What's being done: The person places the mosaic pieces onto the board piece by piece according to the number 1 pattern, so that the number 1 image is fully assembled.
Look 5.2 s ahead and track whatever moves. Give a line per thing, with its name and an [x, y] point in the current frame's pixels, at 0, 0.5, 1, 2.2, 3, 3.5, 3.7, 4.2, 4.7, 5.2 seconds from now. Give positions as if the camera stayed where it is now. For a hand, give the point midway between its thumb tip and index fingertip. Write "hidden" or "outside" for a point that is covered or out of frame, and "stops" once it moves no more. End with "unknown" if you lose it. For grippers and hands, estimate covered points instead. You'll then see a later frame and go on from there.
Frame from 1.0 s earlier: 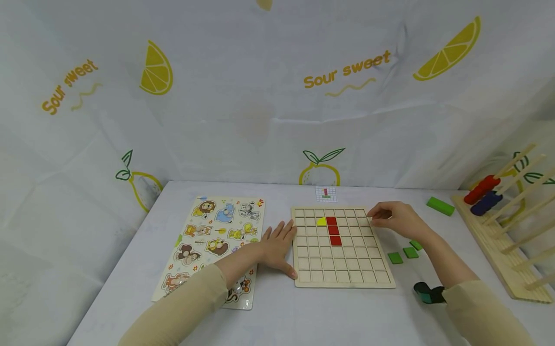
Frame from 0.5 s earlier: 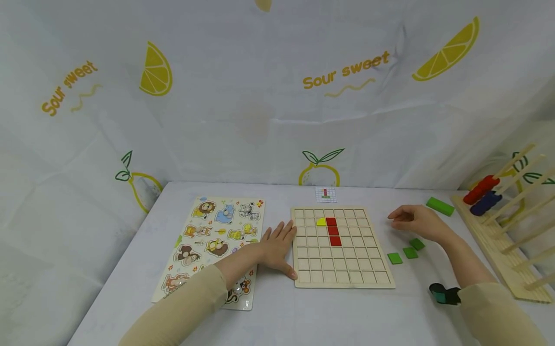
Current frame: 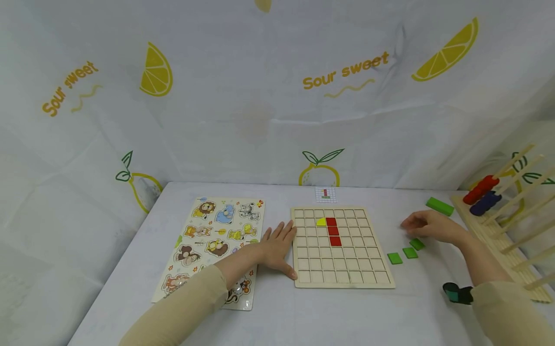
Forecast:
green square mosaic tile: [416, 244] [416, 244] [416, 244] [413, 232] [379, 232] [361, 237] [355, 240] [338, 245] [327, 249] [326, 251]
right hand: [411, 232] [422, 239] [426, 247] [422, 233] [387, 234] [368, 238] [362, 239] [346, 244] [335, 249] [335, 252]

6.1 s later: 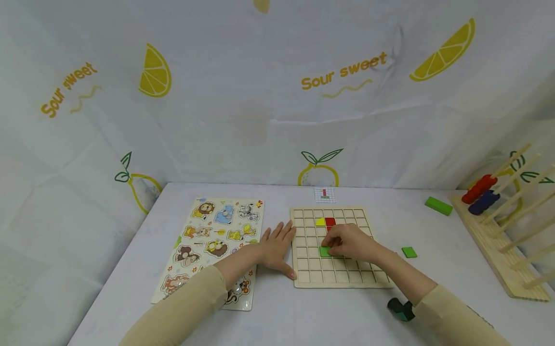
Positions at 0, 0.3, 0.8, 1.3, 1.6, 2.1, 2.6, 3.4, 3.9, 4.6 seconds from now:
right hand: [333, 252] [332, 252] [339, 243] [370, 225] [386, 227] [404, 236] [412, 245] [417, 251] [417, 254] [414, 246]

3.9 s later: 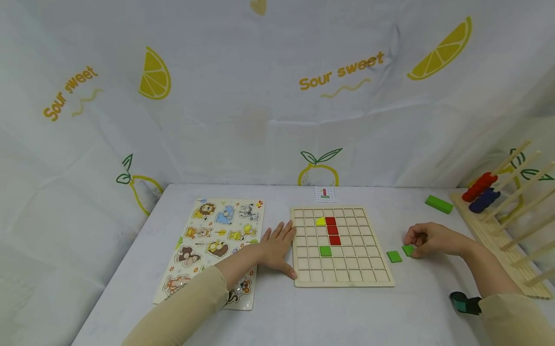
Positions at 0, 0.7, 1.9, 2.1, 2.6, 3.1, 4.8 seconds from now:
green square mosaic tile: [409, 251] [408, 244] [365, 233] [358, 235] [343, 241] [337, 248] [337, 250]
right hand: [417, 252] [414, 244] [371, 233] [365, 234] [349, 240] [346, 247] [345, 250]

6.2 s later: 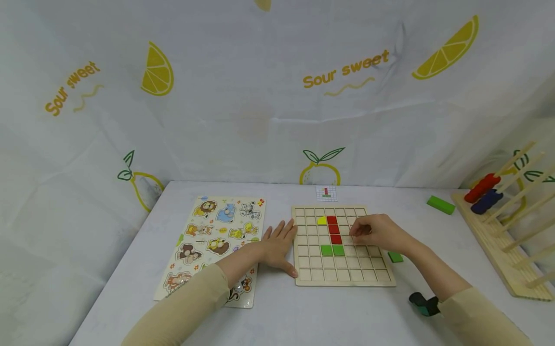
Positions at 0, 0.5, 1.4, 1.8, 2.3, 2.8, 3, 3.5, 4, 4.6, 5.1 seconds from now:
green square mosaic tile: [395, 257] [395, 257] [395, 257] [395, 257] [396, 256] [395, 251] [393, 248] [383, 234] [368, 238] [351, 245] [350, 249]
right hand: [359, 240] [382, 236] [401, 250] [403, 255] [405, 259] [404, 254] [400, 248] [390, 233] [374, 237] [357, 245] [357, 248]

